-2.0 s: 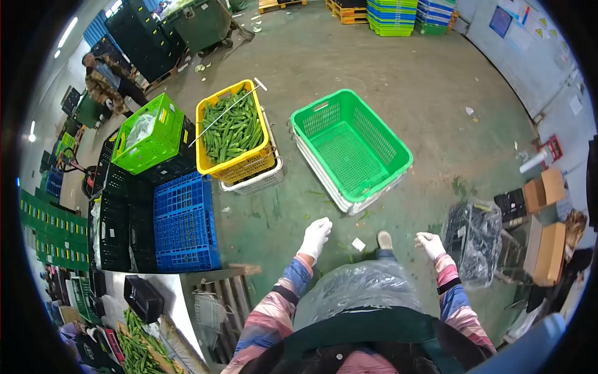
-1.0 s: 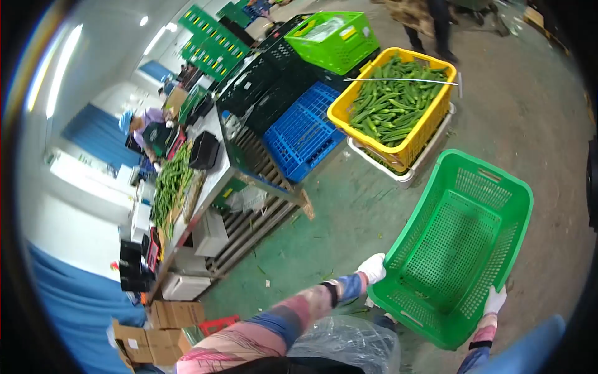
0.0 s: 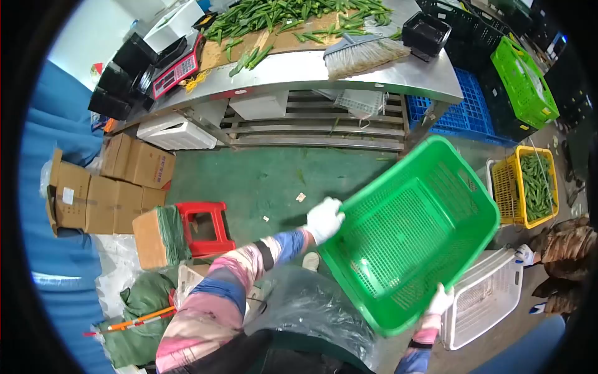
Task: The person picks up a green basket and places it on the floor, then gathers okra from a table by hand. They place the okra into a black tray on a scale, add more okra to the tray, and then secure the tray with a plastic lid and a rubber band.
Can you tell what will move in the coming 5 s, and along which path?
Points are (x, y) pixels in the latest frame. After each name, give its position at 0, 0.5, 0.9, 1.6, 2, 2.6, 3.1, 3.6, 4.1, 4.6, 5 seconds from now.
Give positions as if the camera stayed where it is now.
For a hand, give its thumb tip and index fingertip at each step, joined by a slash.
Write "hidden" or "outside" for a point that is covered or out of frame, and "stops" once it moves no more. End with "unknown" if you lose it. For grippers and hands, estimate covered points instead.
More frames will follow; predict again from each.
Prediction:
green plastic basket: (408, 234) (297, 173) stops
bunch of okra pods: hidden (261, 56) (261, 56) (261, 56) (261, 56) (261, 56) (261, 56) (257, 47) (218, 41) (214, 32) (208, 42)
left hand: (342, 215)/(340, 207) (259, 231)/(255, 220) (229, 279)/(228, 274) (176, 216)/(180, 215) (177, 221)/(180, 222) (185, 155)/(190, 155) (191, 84)/(199, 84) (196, 64)/(204, 63) (204, 49)/(215, 49) (206, 38)/(217, 37) (212, 46)/(219, 48)
right hand: (439, 285)/(444, 278) (347, 232)/(351, 231) (376, 256)/(374, 255) (263, 233)/(271, 235) (254, 200)/(262, 203) (304, 171)/(304, 174) (251, 70)/(257, 72) (250, 58)/(255, 60) (214, 62)/(225, 56) (210, 53)/(221, 43) (249, 61)/(259, 54)

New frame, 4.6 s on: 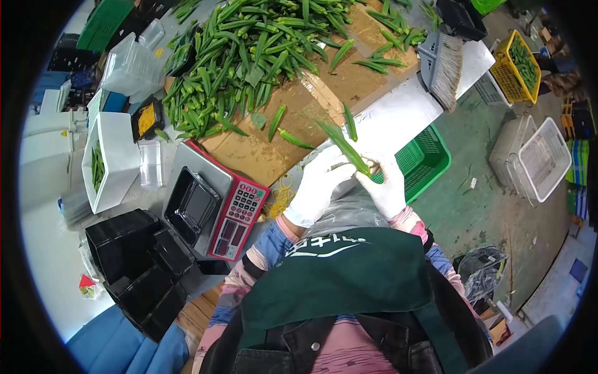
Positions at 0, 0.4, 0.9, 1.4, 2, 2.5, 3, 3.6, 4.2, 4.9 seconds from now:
bunch of okra pods: (346, 150) (298, 158) (289, 145) (267, 110) (279, 99) (282, 95) (283, 102) (266, 122) stops
short okra pod: (350, 122) (351, 124) (295, 141) hidden hidden hidden hidden hidden hidden hidden
okra pod: (341, 54) (341, 54) (341, 54) (327, 52) hidden hidden hidden hidden hidden hidden
long okra pod: hidden hidden hidden hidden hidden (409, 28) (401, 15) hidden hidden hidden
okra pod: hidden hidden hidden hidden hidden hidden hidden hidden (328, 45) (354, 83)
left hand: (350, 168)/(355, 152) (313, 159)/(314, 152) (297, 142)/(304, 134) (292, 115)/(292, 110) (299, 103)/(298, 103) (305, 102)/(299, 103) (308, 108)/(307, 108) (281, 118)/(281, 114) stops
right hand: (357, 177)/(364, 154) (349, 134)/(358, 119) (324, 118)/(326, 117) (337, 63)/(340, 57) (396, 28)/(403, 23) (406, 33)/(413, 28) (413, 31)/(398, 31) (299, 95)/(300, 96) (341, 57)/(332, 61) (374, 95)/(368, 101)

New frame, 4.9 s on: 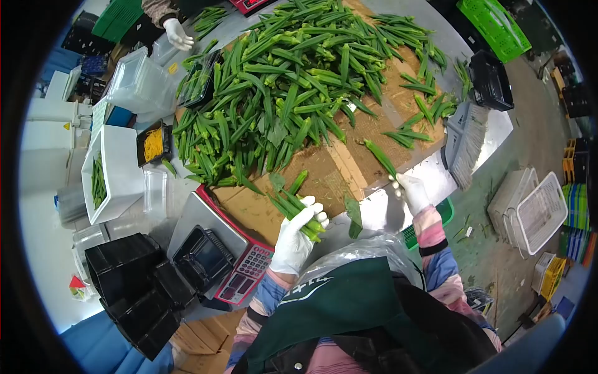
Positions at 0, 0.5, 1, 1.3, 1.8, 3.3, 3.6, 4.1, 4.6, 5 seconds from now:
bunch of okra pods: (297, 214) (307, 211) (299, 215) (311, 210) (299, 211) (302, 211) (298, 204) (293, 209) (303, 200) (292, 200)
okra pod: hidden hidden (373, 113) (398, 137) hidden hidden hidden hidden hidden hidden
okra pod: hidden hidden hidden hidden hidden hidden hidden (352, 63) (314, 152) hidden
left hand: (309, 211)/(310, 200) (320, 209)/(322, 199) (313, 212)/(314, 202) (325, 209)/(326, 198) (305, 206)/(306, 196) (314, 214)/(316, 193) (310, 201)/(307, 186) (300, 204)/(301, 190) (308, 198)/(309, 179) (297, 195)/(299, 181)
right hand: (397, 174)/(390, 179) (425, 162)/(425, 157) (388, 127)/(379, 130) (410, 153)/(392, 158) (335, 172)/(339, 175) (364, 150)/(350, 156) (319, 194)/(323, 201) (346, 74)/(346, 75) (335, 164)/(327, 168) (360, 72)/(366, 56)

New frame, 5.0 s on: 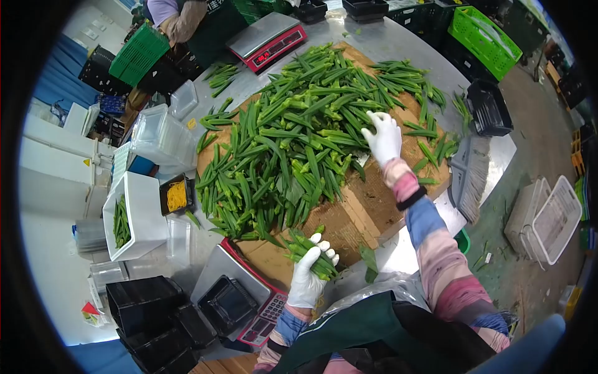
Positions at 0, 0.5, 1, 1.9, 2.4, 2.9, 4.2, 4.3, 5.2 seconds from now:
bunch of okra pods: (310, 254) (315, 254) (315, 259) (318, 252) (326, 260) stops
okra pod: (365, 119) (389, 145) (416, 217) hidden hidden hidden hidden hidden hidden
few okra pods: hidden hidden hidden (368, 151) (397, 210) (377, 244) (391, 195) (393, 198) (421, 241)
left hand: (315, 250)/(316, 237) (319, 249)/(321, 237) (316, 254)/(320, 242) (322, 247)/(324, 236) (331, 255)/(333, 243) (331, 258)/(333, 245) stops
right hand: (365, 130)/(369, 114) (408, 150)/(392, 159) (430, 212)/(425, 219) (378, 156)/(372, 141) (398, 197)/(381, 201) (371, 245)/(368, 242) (401, 195)/(392, 197) (404, 199)/(397, 201) (431, 236)/(427, 245)

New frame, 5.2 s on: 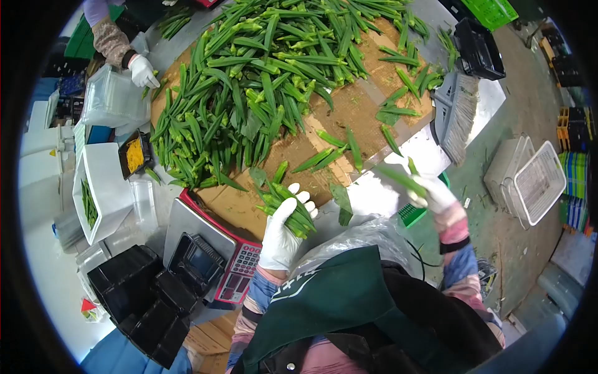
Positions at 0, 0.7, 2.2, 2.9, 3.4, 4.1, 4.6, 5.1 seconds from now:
bunch of okra pods: (288, 209) (283, 219) (248, 236) (246, 229) (252, 221) (259, 218) (279, 214) (241, 204)
handful of okra pods: hidden hidden hidden (270, 80) (315, 132) (309, 182) (315, 203) (332, 119)
left hand: (290, 202)/(294, 187) (286, 214)/(290, 199) (244, 230)/(249, 215) (244, 222)/(248, 206) (252, 218)/(256, 197) (263, 216)/(267, 194) (274, 209)/(288, 194) (237, 205)/(249, 181)
right hand: (414, 175)/(409, 185) (371, 146)/(374, 135) (321, 198)/(308, 193) (259, 94)/(277, 72) (319, 123)/(294, 128) (305, 173)/(285, 164) (302, 197)/(291, 186) (323, 126)/(321, 120)

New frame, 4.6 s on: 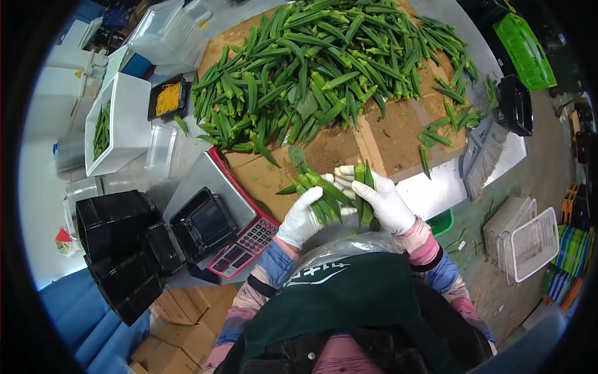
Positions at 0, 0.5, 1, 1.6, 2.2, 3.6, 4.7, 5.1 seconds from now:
bunch of okra pods: (320, 194) (287, 172) (281, 185) (272, 199) (289, 188) (195, 258) (172, 261) (172, 261)
handful of okra pods: (363, 192) (388, 124) (389, 84) (315, 115) (307, 177) (211, 241) (219, 235) (198, 245)
left hand: (317, 188)/(333, 178) (284, 173)/(301, 154) (279, 179)/(291, 165) (273, 195)/(283, 180) (288, 195)/(288, 169) (202, 259)/(206, 236) (158, 249)/(150, 234) (189, 261)/(185, 247)
right hand: (355, 182)/(343, 170) (379, 127)/(377, 122) (394, 84)/(386, 80) (303, 127)/(307, 127) (307, 175)/(296, 168) (208, 250)/(205, 226) (219, 239)/(220, 233) (201, 246)/(205, 237)

